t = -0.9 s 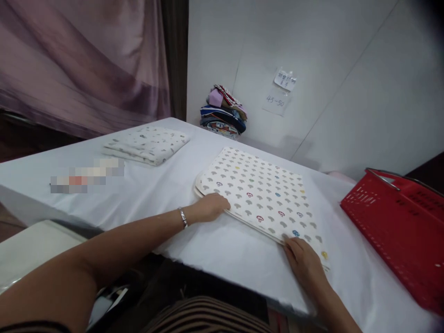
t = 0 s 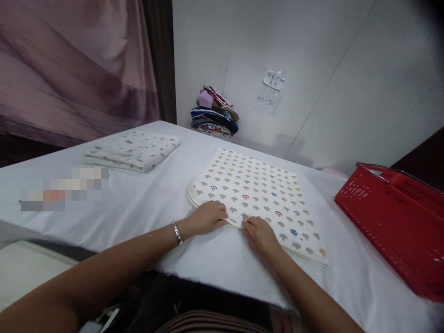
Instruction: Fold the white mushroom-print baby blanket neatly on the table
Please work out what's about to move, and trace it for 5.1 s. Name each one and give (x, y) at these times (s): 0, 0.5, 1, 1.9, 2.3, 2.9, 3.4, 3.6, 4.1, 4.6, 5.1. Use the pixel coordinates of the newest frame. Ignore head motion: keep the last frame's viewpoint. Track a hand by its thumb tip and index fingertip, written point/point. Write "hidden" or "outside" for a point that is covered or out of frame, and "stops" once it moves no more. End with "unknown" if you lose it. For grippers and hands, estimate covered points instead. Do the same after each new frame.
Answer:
right hand: (245, 229)/(242, 228) (246, 227)/(240, 225) (246, 227)/(239, 226) (246, 227)/(238, 223) (243, 230)/(236, 226) (246, 226)/(238, 225) (239, 224)/(236, 225) stops

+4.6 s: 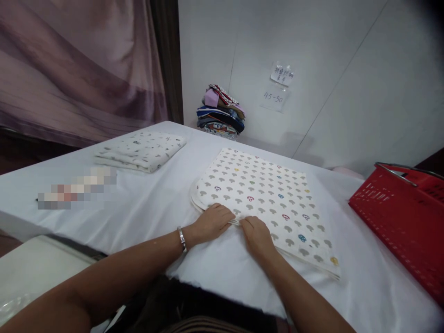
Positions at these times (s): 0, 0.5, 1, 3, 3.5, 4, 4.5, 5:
white mushroom-print baby blanket: (262, 195) (262, 196) (263, 197) (249, 185) (249, 184) (248, 187) (250, 189) (255, 189)
left hand: (230, 222)/(234, 222) (230, 222)/(230, 225) (231, 225)/(226, 230) unknown
right hand: (246, 228)/(239, 225) (244, 227)/(239, 225) (244, 225)/(240, 223) (347, 277)/(333, 256) (334, 265)/(333, 269) (331, 262)/(332, 268) (332, 256)/(331, 257) (343, 257)/(330, 252)

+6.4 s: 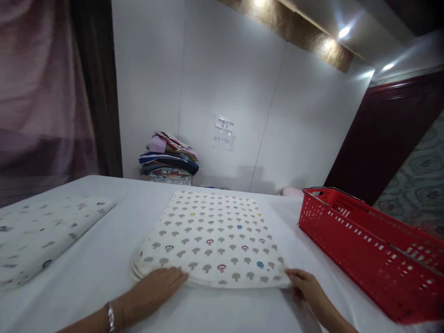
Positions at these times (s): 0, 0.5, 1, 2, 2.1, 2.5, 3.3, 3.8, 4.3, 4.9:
white mushroom-print baby blanket: (213, 233) (215, 249) (218, 258) (216, 264) (216, 264) (216, 264) (212, 264) stops
left hand: (169, 274)/(189, 269) (159, 322)/(187, 311) outside/(186, 323) (126, 307)/(127, 307) (126, 303)/(125, 304) (128, 309)/(125, 302) (118, 310)/(111, 326) (118, 312)/(117, 323) (111, 317)/(115, 319) (112, 320)/(115, 320)
right hand: (290, 268)/(286, 268) (306, 301)/(300, 299) (262, 319)/(255, 307) outside/(154, 324) outside/(143, 324) (124, 315)/(127, 321) (125, 314)/(133, 316) (129, 314)/(134, 320) (126, 315)/(136, 318) (131, 313)/(136, 318)

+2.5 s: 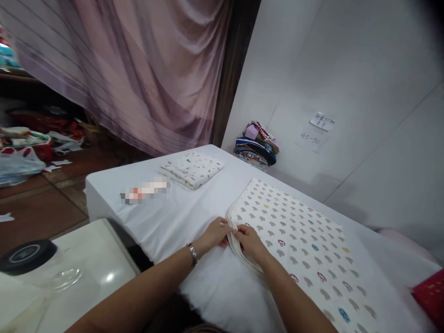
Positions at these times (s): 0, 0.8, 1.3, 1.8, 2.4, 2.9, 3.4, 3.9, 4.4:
white mushroom-print baby blanket: (295, 244) (293, 241) (293, 241) (292, 240) (291, 241) (291, 240) (293, 239) (294, 241) (286, 233)
left hand: (233, 229)/(229, 224) (229, 226)/(225, 231) (228, 226)/(227, 232) (226, 227)/(226, 229) (227, 228)/(227, 229) (228, 227)/(227, 229) (228, 228)/(227, 229) (236, 216)/(232, 218) (236, 214)/(231, 220)

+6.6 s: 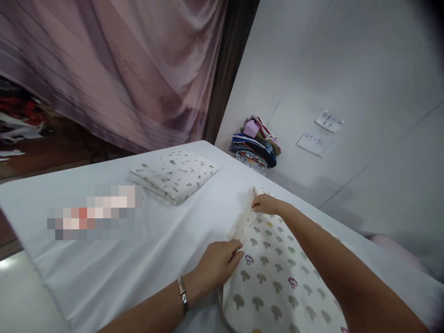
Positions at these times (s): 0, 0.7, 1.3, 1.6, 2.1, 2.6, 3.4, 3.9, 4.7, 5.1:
left hand: (241, 254)/(242, 256) (259, 287)/(254, 293) (228, 245)/(225, 246) (227, 244)/(224, 247) (225, 244)/(224, 247) (223, 244)/(224, 245) (225, 244)/(224, 244) (228, 243)/(224, 241) (227, 242)/(230, 233) (225, 243)/(228, 237)
right hand: (256, 211)/(252, 212) (268, 222)/(266, 226) (248, 211)/(243, 212) (247, 211)/(245, 214) (246, 209)/(243, 212) (246, 209)/(242, 212) (244, 211)/(242, 215) (243, 213)/(240, 214) (245, 214)/(241, 214) (247, 213)/(243, 214)

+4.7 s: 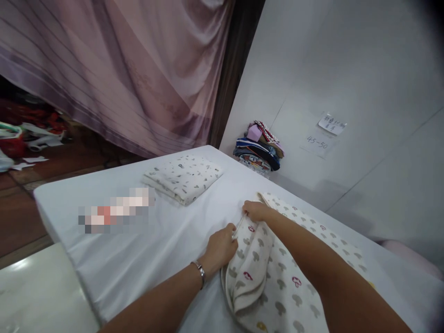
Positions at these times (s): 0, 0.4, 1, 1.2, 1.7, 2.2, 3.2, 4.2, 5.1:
left hand: (232, 240)/(235, 232) (231, 242)/(234, 236) (231, 242)/(234, 237) (231, 242)/(234, 239) (231, 241)/(233, 237) (227, 239)/(230, 231) (228, 238)/(230, 235) (234, 236)/(235, 230) (241, 236)/(240, 240)
right hand: (249, 215)/(245, 215) (252, 214)/(247, 215) (251, 219)/(245, 219) (250, 219)/(244, 219) (249, 219)/(244, 219) (244, 217)/(240, 216) (273, 224)/(276, 232) (241, 209)/(243, 212) (261, 217)/(258, 213)

